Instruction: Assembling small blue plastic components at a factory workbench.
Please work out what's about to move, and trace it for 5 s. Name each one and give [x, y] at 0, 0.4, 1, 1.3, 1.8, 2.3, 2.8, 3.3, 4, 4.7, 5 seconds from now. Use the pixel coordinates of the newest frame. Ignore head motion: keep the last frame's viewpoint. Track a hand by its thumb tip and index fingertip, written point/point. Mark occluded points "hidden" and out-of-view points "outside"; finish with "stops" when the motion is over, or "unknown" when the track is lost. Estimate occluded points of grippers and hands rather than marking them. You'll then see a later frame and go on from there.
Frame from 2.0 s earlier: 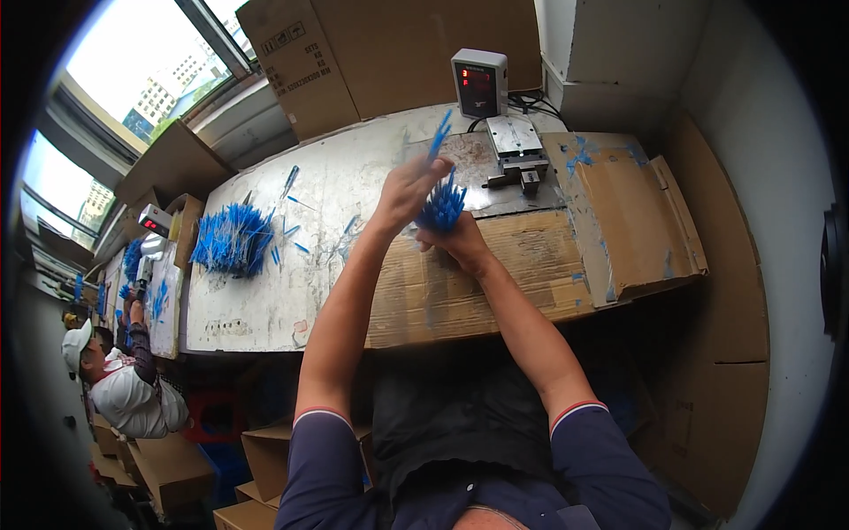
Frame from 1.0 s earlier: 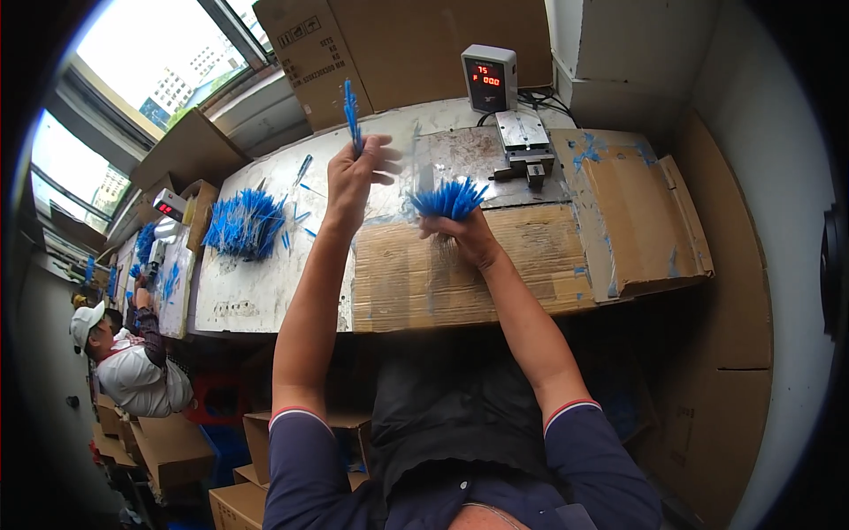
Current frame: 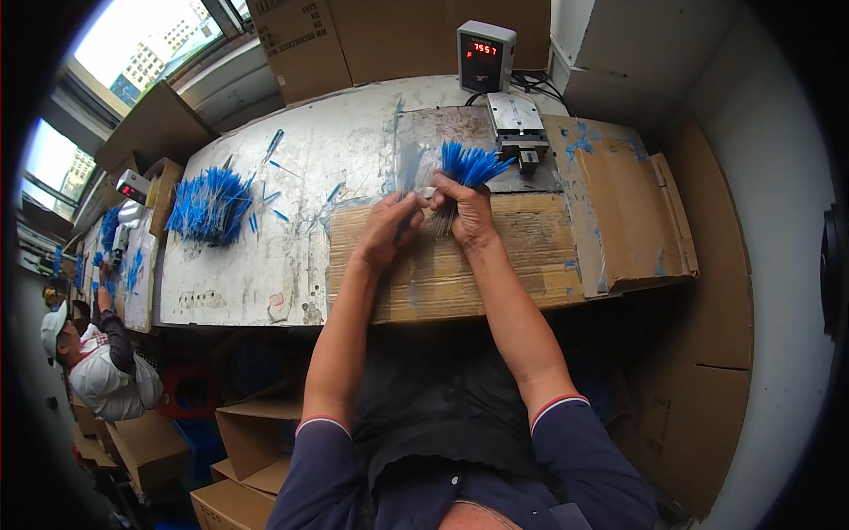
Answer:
large bundle of blue-tipped needles: [466, 174] [467, 172] [467, 176] [471, 175] [497, 171] [507, 173] [522, 178] [495, 172] [452, 185] [517, 176] [518, 178]
small bunch of blue-tipped needles: [407, 189] [415, 182] [427, 187] [411, 183] [435, 199] [434, 196] [353, 193] [362, 197] stops
left hand: [412, 194]/[423, 204] [418, 194]/[430, 205] [426, 202]/[439, 215] [422, 198]/[427, 199] [423, 200]/[429, 199] [415, 206]/[420, 206] [363, 204]/[368, 203] [416, 203]/[412, 187] [419, 174]/[423, 165] [456, 169]/[454, 169] [482, 180]/[479, 175]
right hand: [436, 177]/[438, 169] [442, 173]/[443, 166] [440, 180]/[441, 174] [442, 178]/[443, 174] [466, 169]/[472, 166] [480, 163]/[485, 162] [496, 165]/[500, 165] [468, 168]/[471, 166] [434, 190]/[433, 184] [491, 176]/[496, 168] [491, 175]/[498, 164]

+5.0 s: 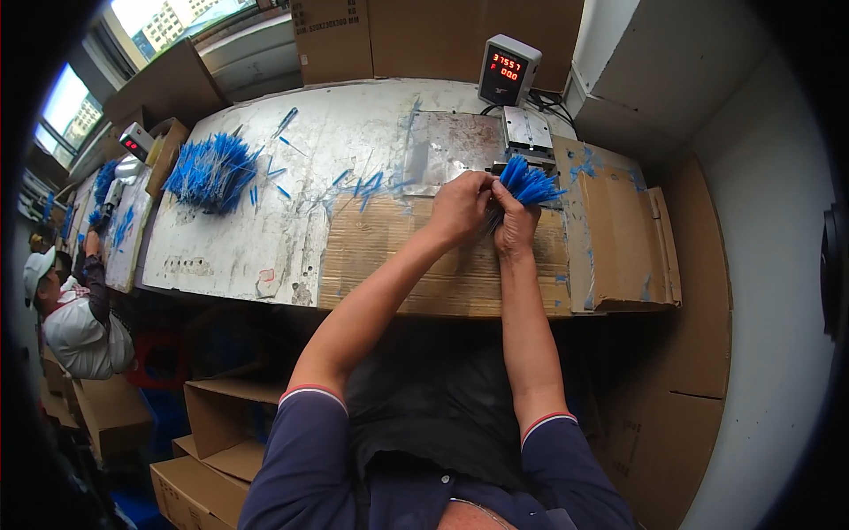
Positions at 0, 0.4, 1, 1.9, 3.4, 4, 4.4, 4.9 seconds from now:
large bundle of blue-tipped needles: [521, 189] [516, 185] [454, 178] [464, 172] [459, 174] [421, 199] [466, 170] [463, 171]
left hand: [487, 187]/[484, 182] [420, 170]/[416, 161] [426, 178]/[431, 171] [360, 205]/[354, 204] [364, 203]/[358, 201] [396, 197]/[395, 192] [358, 198]/[347, 191] [338, 176]/[333, 172]
right hand: [496, 183]/[504, 174] [493, 180]/[494, 178] [443, 181]/[446, 174] [440, 177]/[441, 174] [436, 183]/[436, 180] [418, 198]/[419, 186] [440, 177]/[440, 175] [438, 179]/[439, 177]

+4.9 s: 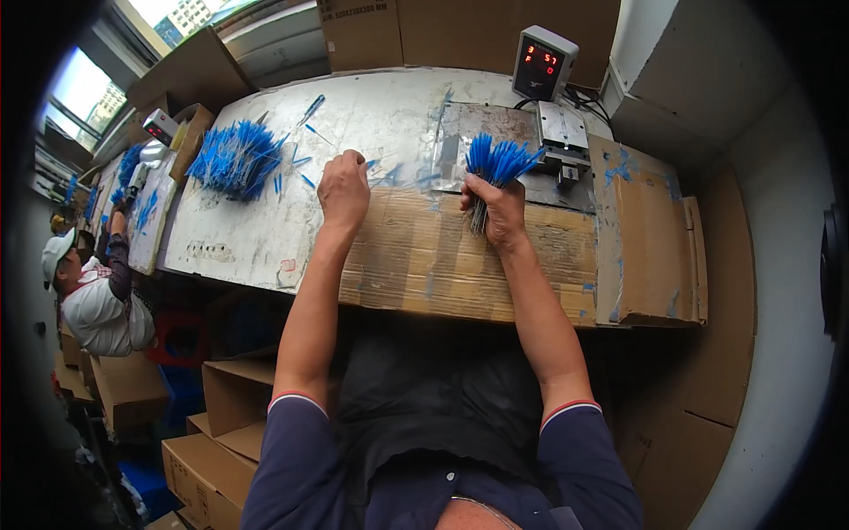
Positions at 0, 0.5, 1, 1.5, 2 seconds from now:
single blue-tipped needle: [424, 179] [424, 179] [418, 177] [421, 159] [448, 154]
left hand: [365, 166]/[360, 162] [393, 169]/[386, 164] [403, 189]/[390, 182] [414, 168]/[411, 173] [447, 174]/[452, 171]
right hand: [469, 175]/[470, 173] [468, 178]/[469, 177] [469, 177]/[468, 178] [472, 175]/[471, 172] [455, 189]/[458, 176]

